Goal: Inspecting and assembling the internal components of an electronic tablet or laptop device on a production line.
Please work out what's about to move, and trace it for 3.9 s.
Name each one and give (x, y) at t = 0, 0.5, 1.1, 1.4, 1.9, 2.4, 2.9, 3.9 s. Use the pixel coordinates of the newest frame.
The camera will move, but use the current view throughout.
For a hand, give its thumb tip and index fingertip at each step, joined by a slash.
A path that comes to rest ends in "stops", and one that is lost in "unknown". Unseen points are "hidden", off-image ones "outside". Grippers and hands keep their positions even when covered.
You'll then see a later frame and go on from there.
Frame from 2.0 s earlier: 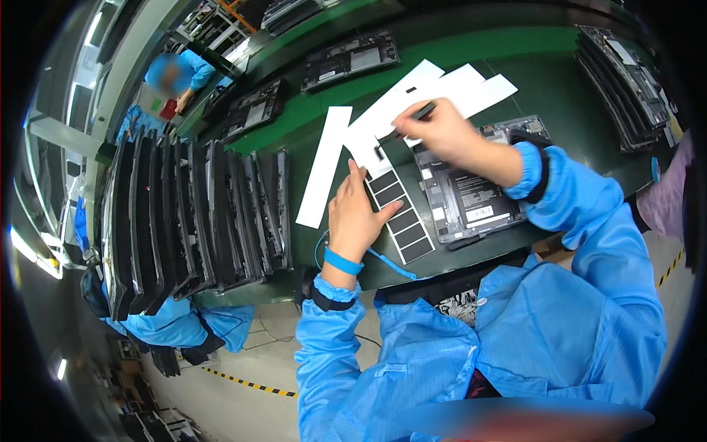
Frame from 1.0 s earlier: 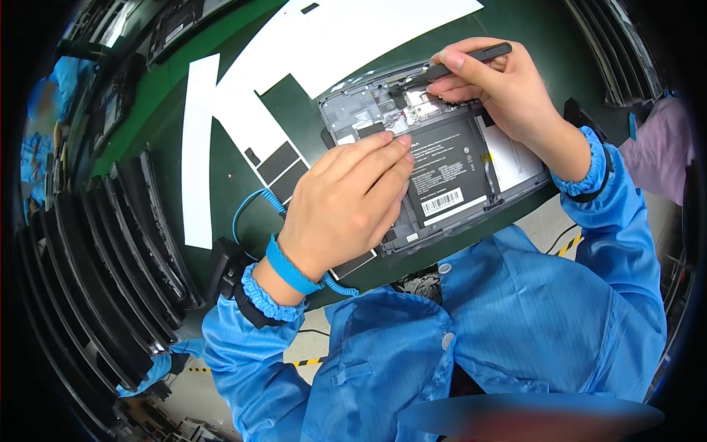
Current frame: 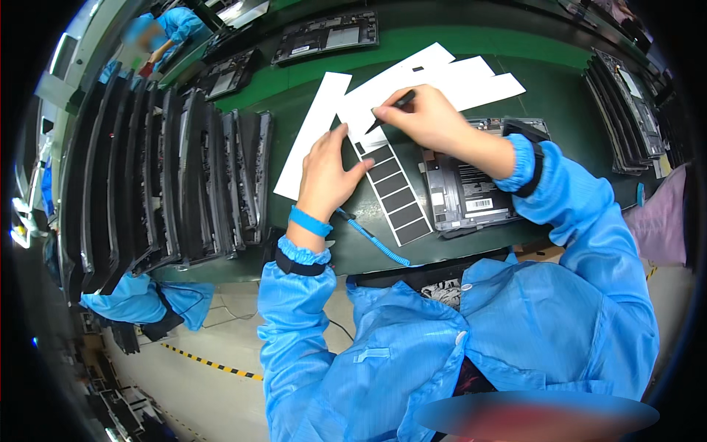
black tweezers: (392, 108) (383, 118) (561, 115) (559, 127) (551, 130) (562, 121) (562, 161) (560, 165)
small black sticker: (360, 147) (360, 147) (481, 132) (532, 130) (522, 136) hidden hidden hidden
left hand: (367, 162)/(344, 127) (375, 166)/(345, 128) (510, 183)/(508, 145) (532, 201)/(539, 169) (529, 203)/(535, 184) (531, 206)/(537, 156) (462, 228)/(445, 191) (449, 230)/(435, 190)
right hand: (382, 116)/(387, 121) (373, 121)/(376, 118) (556, 109)/(546, 107) (555, 122)/(545, 121) (551, 126)/(542, 126) (567, 114)/(551, 108) (556, 166)/(553, 149) (553, 176)/(554, 156)

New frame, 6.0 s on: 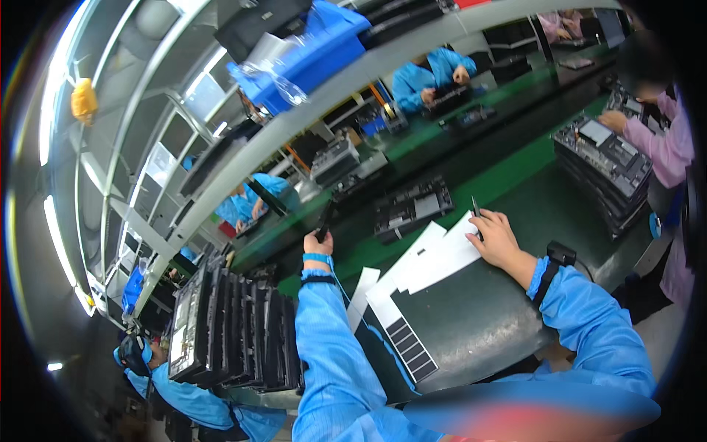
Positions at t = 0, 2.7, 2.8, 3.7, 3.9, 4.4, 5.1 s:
black tweezers: (477, 212) (556, 238) (566, 235) hidden hidden hidden hidden
open tablet chassis with battery: (325, 219) (494, 321) (494, 321) (494, 321) (494, 321) (494, 321) (488, 323)
bunch of white backing strips: (429, 256) (429, 256) (429, 256) (436, 246) (406, 212) (354, 290) (308, 310)
full strip of black adhesive pads: hidden hidden hidden (547, 253) (552, 250) (464, 241) (452, 261)
left hand: (300, 237)/(301, 236) (335, 227)/(335, 209) (384, 237)/(383, 222) (425, 271)/(405, 257) (397, 242)/(384, 231) (348, 307)/(334, 298) (321, 335)/(310, 336)
right hand: (456, 240)/(457, 223) (547, 244)/(541, 234) (553, 244)/(545, 231) (545, 242)/(542, 240) (551, 238)/(547, 233) (462, 235)/(462, 220) (535, 314)/(530, 278)

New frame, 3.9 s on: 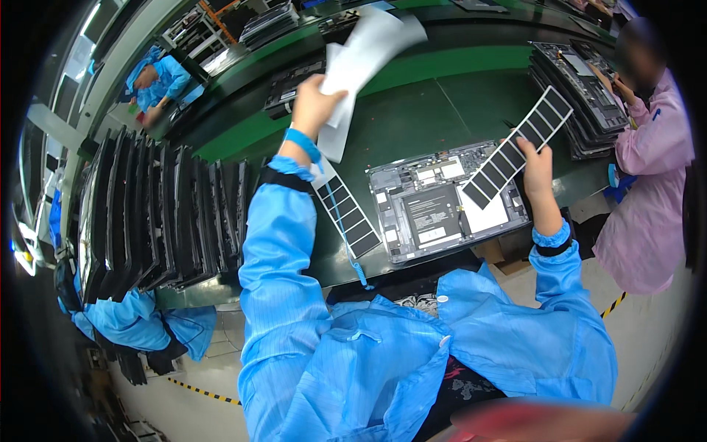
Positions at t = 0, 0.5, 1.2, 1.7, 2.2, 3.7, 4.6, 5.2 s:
black tweezers: hidden hidden hidden hidden hidden (387, 101) (371, 114) (370, 115)
open tablet chassis with battery: (447, 202) (447, 202) (440, 203) (416, 192) stops
bunch of white backing strips: (359, 66) (285, 149) (232, 167) (471, 195) (521, 287) hidden hidden hidden
full strip of black adhesive pads: (517, 147) (421, 109) (402, 128) stops
left hand: (343, 97)/(329, 85) (278, 170)/(261, 160) (246, 200)/(233, 203) (443, 235)/(433, 205) (463, 332)/(475, 306) (359, 161)/(353, 149) (366, 158)/(356, 144) (357, 152)/(356, 144)
right hand: (518, 136)/(513, 130) (421, 102)/(422, 89) (494, 206)/(493, 165) (509, 217)/(496, 177) (515, 287)/(516, 281) (374, 95)/(374, 102) (363, 114)/(365, 117) (361, 115)/(362, 117)

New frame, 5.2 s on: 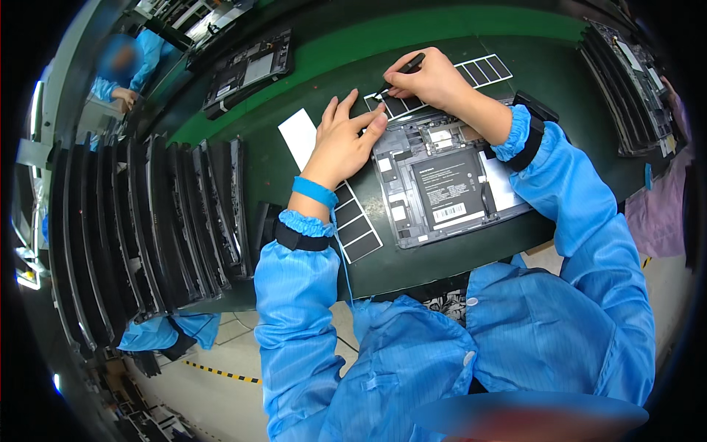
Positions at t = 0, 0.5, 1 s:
black tweezers: (400, 74) (487, 77) (503, 96)
black adhesive pad: (372, 104) (453, 105) (466, 111)
left hand: (384, 121)/(380, 109) (376, 98)/(372, 100) (451, 120)/(440, 126)
right hand: (389, 74)/(389, 75) (473, 71)/(467, 72) (499, 94)/(488, 92)

